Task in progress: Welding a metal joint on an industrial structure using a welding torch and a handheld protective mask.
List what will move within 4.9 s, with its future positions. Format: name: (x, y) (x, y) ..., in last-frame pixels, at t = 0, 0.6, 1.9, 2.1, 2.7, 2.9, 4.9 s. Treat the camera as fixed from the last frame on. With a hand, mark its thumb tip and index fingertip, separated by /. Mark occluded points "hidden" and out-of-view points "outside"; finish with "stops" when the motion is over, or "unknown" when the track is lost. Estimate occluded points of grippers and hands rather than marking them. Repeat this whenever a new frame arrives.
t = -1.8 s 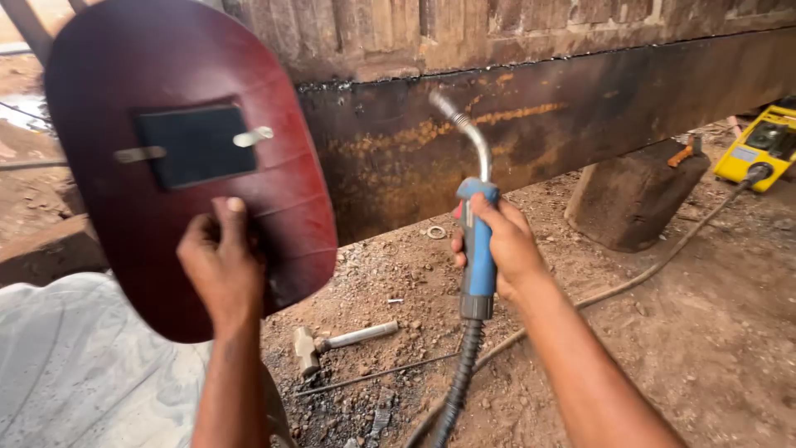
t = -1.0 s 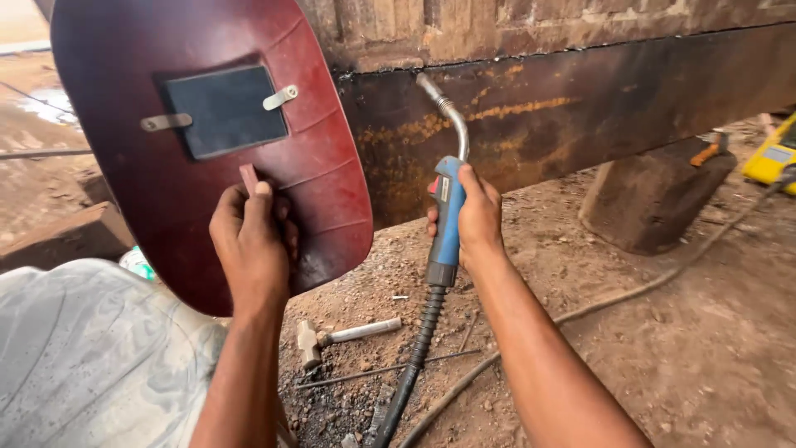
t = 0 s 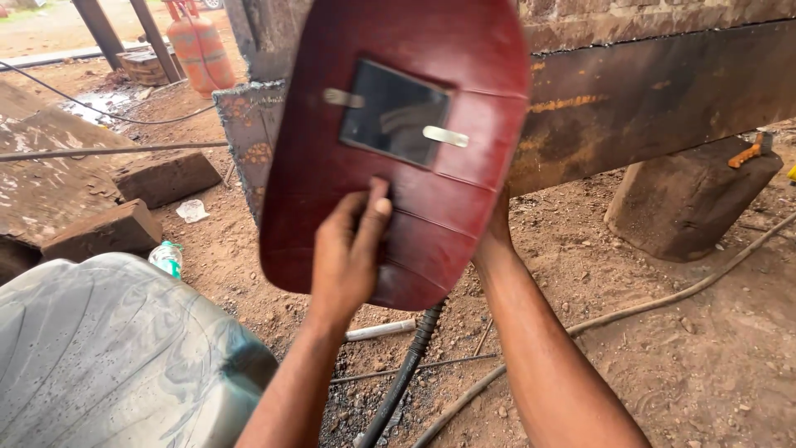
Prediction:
dark red handheld welding mask: (391, 147) (424, 144) (420, 142) (420, 143) (418, 142) (417, 142) (263, 156)
left hand: (381, 197)/(387, 200) (411, 201)/(411, 201) (409, 201)/(412, 201) (408, 201)/(411, 201) (407, 200)/(411, 199) (405, 200)/(411, 201) (309, 189)/(322, 199)

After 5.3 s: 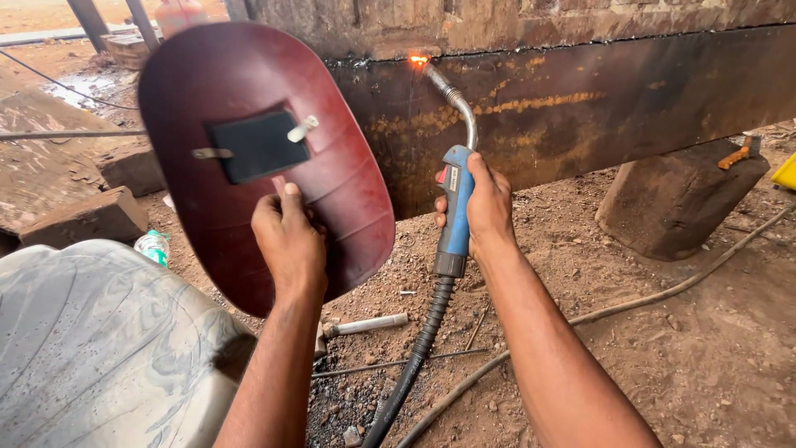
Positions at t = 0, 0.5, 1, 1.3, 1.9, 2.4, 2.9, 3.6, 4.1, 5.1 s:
dark red handheld welding mask: (264, 168) (312, 191) (268, 176) (276, 169) (377, 146) (401, 144) (398, 143) (392, 143) (389, 139) (319, 118)
blue-handled welding torch: (456, 199) (464, 208) (461, 210) (456, 211) (455, 253) (456, 274) (455, 273) (455, 265) (455, 265) (453, 209)
left hand: (284, 182)/(299, 203) (319, 221)/(312, 229) (282, 204)/(287, 222) (293, 202)/(309, 222) (359, 201)/(374, 192) (382, 201)/(389, 199) (381, 200)/(389, 198) (377, 196)/(387, 198) (375, 195)/(386, 200) (337, 178)/(352, 183)
right hand: (476, 155)/(454, 161) (483, 166)/(460, 170) (482, 166)/(458, 172) (476, 166)/(451, 171) (471, 166)/(451, 168) (463, 167)/(454, 167) (463, 169)/(452, 170) (463, 171)/(448, 177) (466, 169)/(446, 173) (471, 165)/(449, 170)

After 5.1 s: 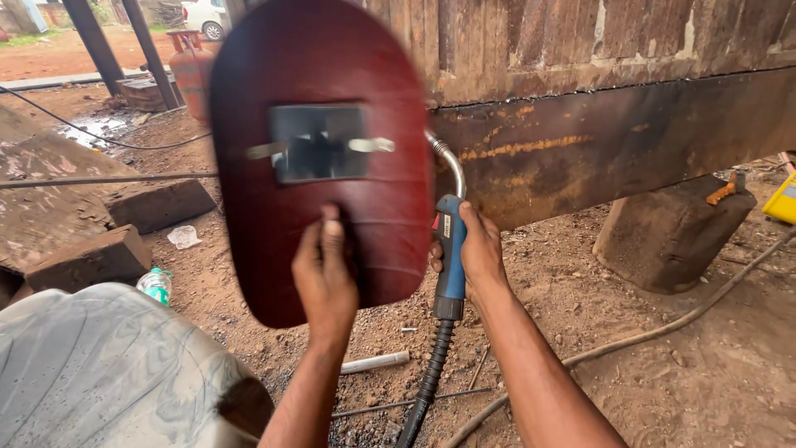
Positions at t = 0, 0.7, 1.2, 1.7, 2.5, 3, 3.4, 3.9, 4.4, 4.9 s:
dark red handheld welding mask: (322, 164) (293, 170) (395, 174) stops
blue-handled welding torch: (450, 245) (452, 243) (454, 309) stops
left hand: (339, 220)/(353, 223) (309, 217)/(331, 229) (378, 233)/(386, 232) (383, 234)/(391, 238) stops
right hand: (466, 203)/(446, 208) (469, 200)/(447, 207) (463, 205)/(446, 212) (451, 209)/(443, 209) (456, 205)/(446, 207) (454, 206)/(445, 206) (457, 207)/(447, 205) (451, 209)/(440, 207) (457, 204)/(445, 204) (457, 204)/(444, 205)

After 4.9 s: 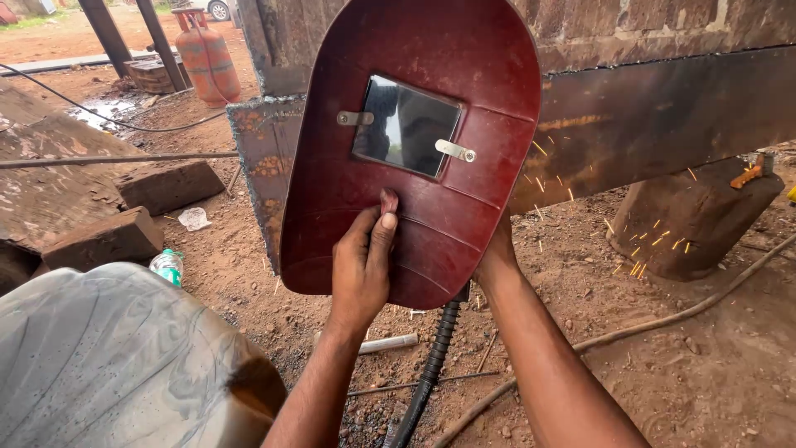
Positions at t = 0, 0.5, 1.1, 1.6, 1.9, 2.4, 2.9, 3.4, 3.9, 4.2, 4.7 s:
dark red handheld welding mask: (405, 152) (386, 147) (271, 154) (326, 146) (409, 147) (404, 146) stops
blue-handled welding torch: (463, 294) (459, 280) (453, 228) (455, 227) (457, 299) stops
left hand: (391, 214)/(400, 221) (380, 209)/(388, 205) (295, 192)/(323, 205) (334, 197)/(355, 209) (392, 211)/(399, 204) (390, 209)/(400, 210) stops

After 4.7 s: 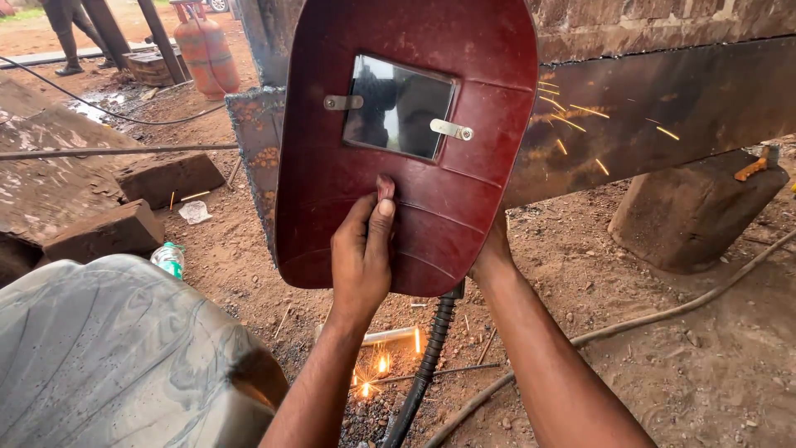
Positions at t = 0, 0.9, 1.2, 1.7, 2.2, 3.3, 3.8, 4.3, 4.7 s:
dark red handheld welding mask: (400, 137) (399, 135) (400, 136) (398, 135) (398, 135) (263, 146) (380, 135) (414, 139) (414, 141)
blue-handled welding torch: (456, 290) (454, 292) (457, 290) (455, 289) (455, 290) (457, 219) (459, 279) (444, 312) (445, 313)
left hand: (387, 202)/(399, 205) (387, 200)/(398, 204) (387, 201)/(396, 200) (385, 201)/(397, 203) (385, 199)/(398, 203) (288, 182)/(319, 195) (371, 192)/(388, 197) (401, 200)/(413, 205) (399, 200)/(414, 205)
right hand: (460, 183)/(448, 184) (466, 181)/(449, 181) (453, 184)/(444, 182) (453, 184)/(443, 188) (462, 182)/(448, 180) (477, 174)/(452, 183) (474, 174)/(453, 183) (477, 179)/(454, 186) (504, 201)/(485, 205)

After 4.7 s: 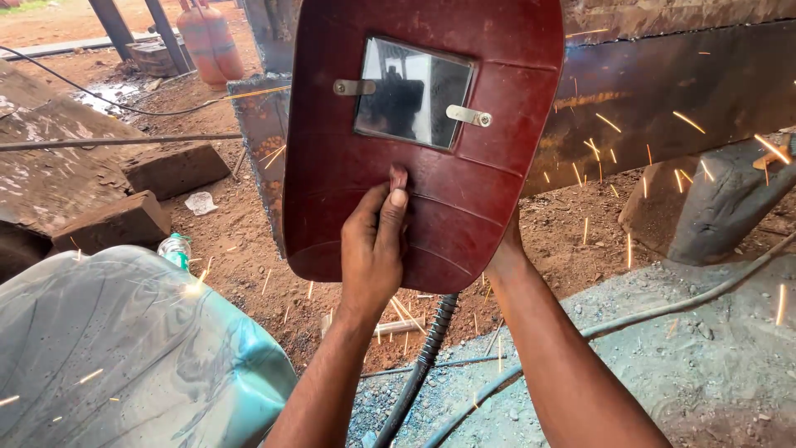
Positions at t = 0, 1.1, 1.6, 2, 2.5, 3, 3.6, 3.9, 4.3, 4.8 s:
dark red handheld welding mask: (414, 131) (331, 131) (254, 137) (271, 134) (402, 131) (390, 129) stops
blue-handled welding torch: (446, 305) (461, 221) (447, 215) (448, 214) (439, 302) (443, 292) stops
left hand: (399, 192)/(415, 197) (353, 178)/(371, 189) (283, 171)/(315, 185) (298, 173)/(326, 187) (388, 189)/(404, 194) (382, 188)/(398, 194) stops
right hand: (507, 192)/(488, 196) (474, 168)/(448, 172) (465, 169)/(442, 177) (465, 168)/(445, 181) (467, 170)/(449, 167) (463, 175)/(445, 170) (458, 177)/(441, 172) (455, 179)/(444, 174) (458, 176)/(442, 173) (451, 178)/(439, 178)

